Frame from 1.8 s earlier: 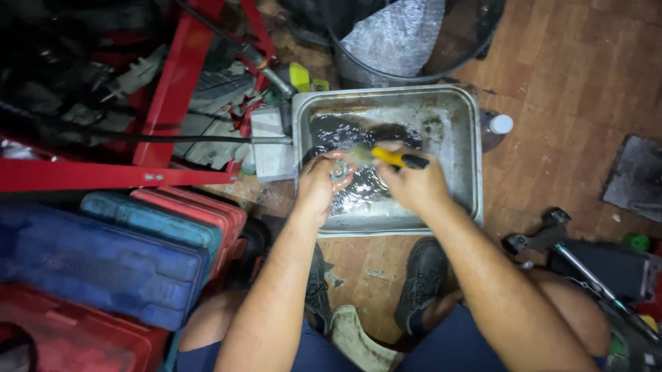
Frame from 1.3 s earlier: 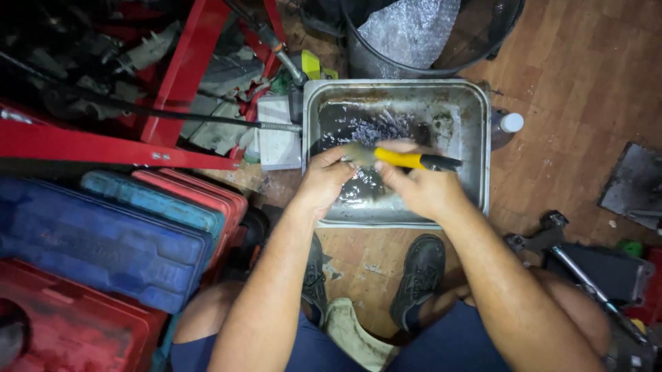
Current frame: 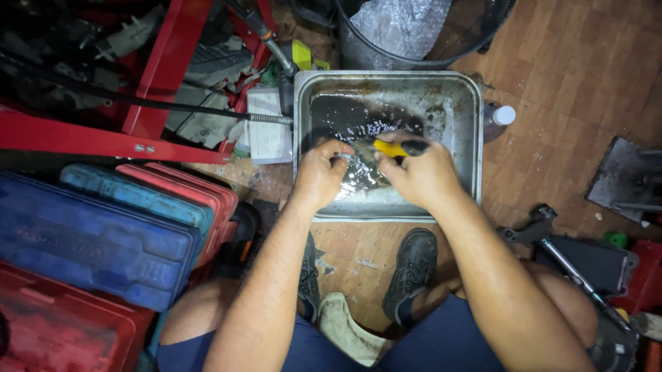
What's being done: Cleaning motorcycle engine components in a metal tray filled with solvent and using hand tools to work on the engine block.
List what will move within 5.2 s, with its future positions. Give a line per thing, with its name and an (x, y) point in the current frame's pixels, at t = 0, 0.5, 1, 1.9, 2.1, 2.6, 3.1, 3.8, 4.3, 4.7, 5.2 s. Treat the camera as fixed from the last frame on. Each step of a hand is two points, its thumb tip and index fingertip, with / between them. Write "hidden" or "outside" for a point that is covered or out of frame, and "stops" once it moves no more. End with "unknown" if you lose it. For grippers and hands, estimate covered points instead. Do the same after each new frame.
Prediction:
yellow and black handled brush: (391, 149) (378, 157) (377, 178) (383, 160) (384, 149) (383, 159) (372, 167) (389, 149) (368, 164) (389, 146) (407, 145)
left hand: (345, 166)/(355, 159) (342, 165)/(353, 158) (345, 167)/(359, 161) (352, 164)/(352, 153) (349, 167)/(346, 149) (351, 168)/(351, 138) (340, 174)/(345, 151) (342, 169)/(354, 156) stops
right hand: (378, 156)/(378, 140) (375, 166)/(373, 154) (370, 181)/(357, 171) (371, 167)/(365, 153) (376, 155)/(375, 140) (370, 166)/(367, 154) (353, 173)/(353, 155) (371, 158)/(393, 171) (364, 174)/(361, 161) (366, 149)/(383, 165) (378, 158)/(386, 160)

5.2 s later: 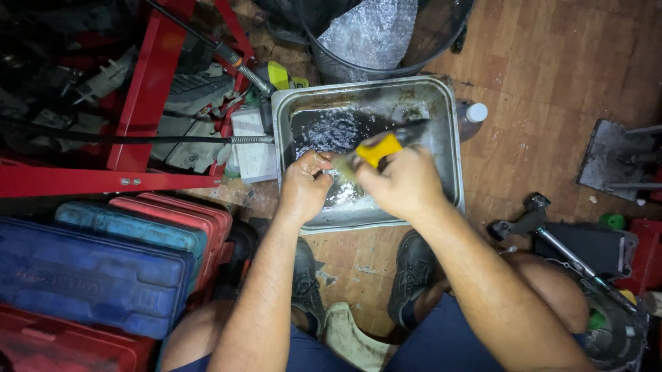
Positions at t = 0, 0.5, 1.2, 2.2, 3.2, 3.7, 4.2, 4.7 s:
yellow and black handled brush: (380, 150) (363, 160) (356, 160) (343, 176) (361, 159) (348, 164) (335, 194) (342, 202)
silver flanged nut: (324, 172) (321, 168) (318, 171) hidden hidden (305, 174) (300, 162) (277, 158)
left hand: (331, 177)/(331, 168) (330, 179)/(329, 169) (327, 178)/(330, 170) (335, 197)/(324, 175) (318, 171)/(328, 170) (297, 156)/(314, 151) (296, 147)/(304, 145) (247, 147)/(272, 140)
right hand: (352, 165)/(362, 166) (340, 176)/(357, 181) (348, 170)/(346, 156) (328, 188)/(338, 187) (339, 170)/(335, 151) (328, 172)/(335, 167) (310, 198)/(304, 181) (331, 203)/(325, 192)

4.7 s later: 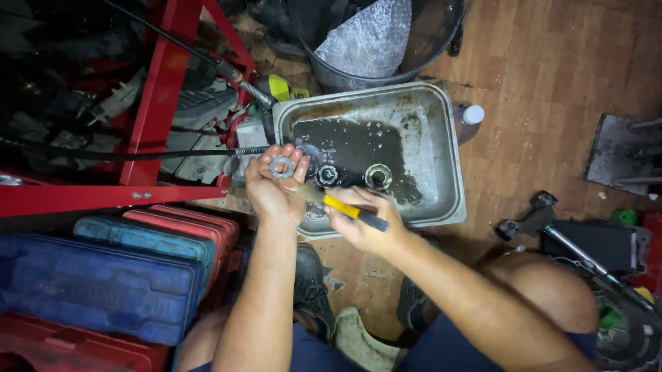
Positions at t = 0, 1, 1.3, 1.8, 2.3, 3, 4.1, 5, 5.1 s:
yellow and black handled brush: (343, 208) (359, 163) (372, 151) (351, 168) (367, 153) (365, 156) (353, 168) (362, 158) (355, 166)
silver flanged nut: (281, 167) (320, 175) (323, 178) (316, 178) (312, 169) (314, 175) hidden (314, 171) (317, 171)
left hand: (252, 157)/(275, 150) (331, 183)/(330, 159) (335, 177)/(337, 172) (307, 157)/(318, 159) (322, 168)/(325, 162) (306, 163)/(319, 160) (319, 176)/(328, 176) (308, 159)/(319, 154) (308, 160)/(319, 155)
right hand: (333, 209)/(327, 198) (350, 170)/(351, 160) (362, 166)/(376, 173) (343, 176)/(341, 161) (352, 167)/(358, 164) (354, 169)/(355, 155) (321, 179)/(319, 165) (355, 177)/(356, 166) (337, 174)/(340, 165)

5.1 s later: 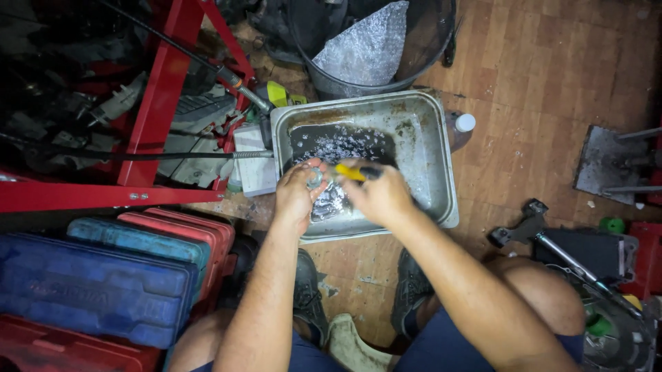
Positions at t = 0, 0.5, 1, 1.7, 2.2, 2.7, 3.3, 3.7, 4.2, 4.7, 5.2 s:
yellow and black handled brush: (352, 173) (362, 163) (355, 170) (365, 170) (353, 174) (348, 179) (346, 187) (340, 182) (362, 164) (349, 177) (370, 158)
silver flanged nut: (313, 178) (314, 181) (320, 183) (330, 185) (331, 186) (329, 183) (330, 186) (330, 189) (326, 184) (329, 184) (324, 185)
left hand: (305, 166)/(316, 161) (315, 179)/(319, 166) (328, 177)/(332, 160) (340, 195)/(343, 177) (343, 201)/(341, 173) (342, 197)/(339, 168) (337, 199)/(335, 163) (345, 199)/(337, 169) (341, 197)/(332, 171) (338, 199)/(330, 171) (331, 181)/(328, 172)
right hand: (333, 180)/(336, 172) (358, 181)/(363, 177) (332, 178)/(332, 166) (346, 177)/(344, 159) (350, 180)/(346, 171) (348, 188)/(348, 178) (339, 199)/(339, 185) (340, 192)/(342, 181) (361, 174)/(361, 163) (350, 187)/(351, 170) (360, 173)/(359, 158)

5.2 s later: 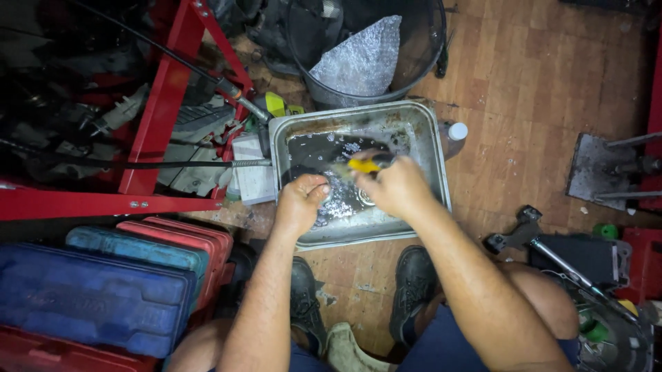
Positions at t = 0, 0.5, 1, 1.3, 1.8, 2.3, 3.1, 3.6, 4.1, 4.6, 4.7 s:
yellow and black handled brush: (364, 165) (340, 182) (353, 172) (336, 190) (366, 176) (361, 175) (384, 176) (368, 171) (359, 179) (344, 190) (345, 179)
left hand: (328, 188)/(324, 180) (306, 171)/(319, 172) (304, 177)/(312, 177) (304, 172)/(312, 177) (321, 185)/(310, 186) (332, 200)/(312, 177) (329, 202)/(321, 180) (333, 196)/(333, 175) (326, 200)/(328, 185) stops
right hand: (355, 180)/(354, 165) (333, 193)/(333, 185) (353, 181)/(351, 167) (321, 199)/(320, 186) (358, 180)/(355, 167) (358, 180)/(355, 168) (362, 182)/(362, 166) (354, 172)/(358, 168) (346, 185)/(342, 174) (332, 194)/(327, 184) (341, 184)/(340, 176)

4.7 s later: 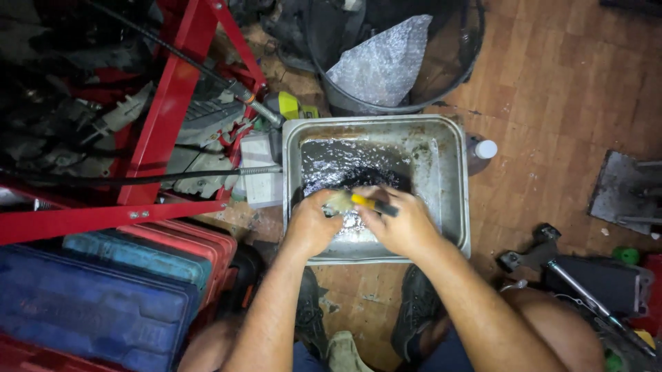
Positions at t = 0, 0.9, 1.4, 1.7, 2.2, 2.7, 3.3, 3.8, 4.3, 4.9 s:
yellow and black handled brush: (363, 202) (362, 211) (362, 218) (372, 201) (369, 209) (378, 196) (382, 206) (371, 209) (387, 190) (383, 195)
silver flanged nut: (331, 209) (331, 210) (336, 213) (337, 210) (338, 213) (337, 211) (345, 210) (339, 206) (333, 202) (334, 203)
left hand: (344, 221)/(345, 199) (346, 217)/(345, 204) (341, 219)/(342, 212) (343, 218)/(341, 208) (350, 221)/(347, 212) (353, 219)/(347, 211) (352, 224)/(350, 187) (338, 213)/(338, 181) (340, 218)/(343, 187) (341, 219)/(345, 185)
right hand: (358, 206)/(358, 197) (353, 217)/(356, 214) (357, 226)/(355, 216) (369, 208)/(372, 201) (356, 213)/(357, 209) (370, 207)/(369, 194) (363, 212)/(363, 198) (349, 214)/(346, 203) (377, 197)/(383, 186) (366, 199)/(363, 185)

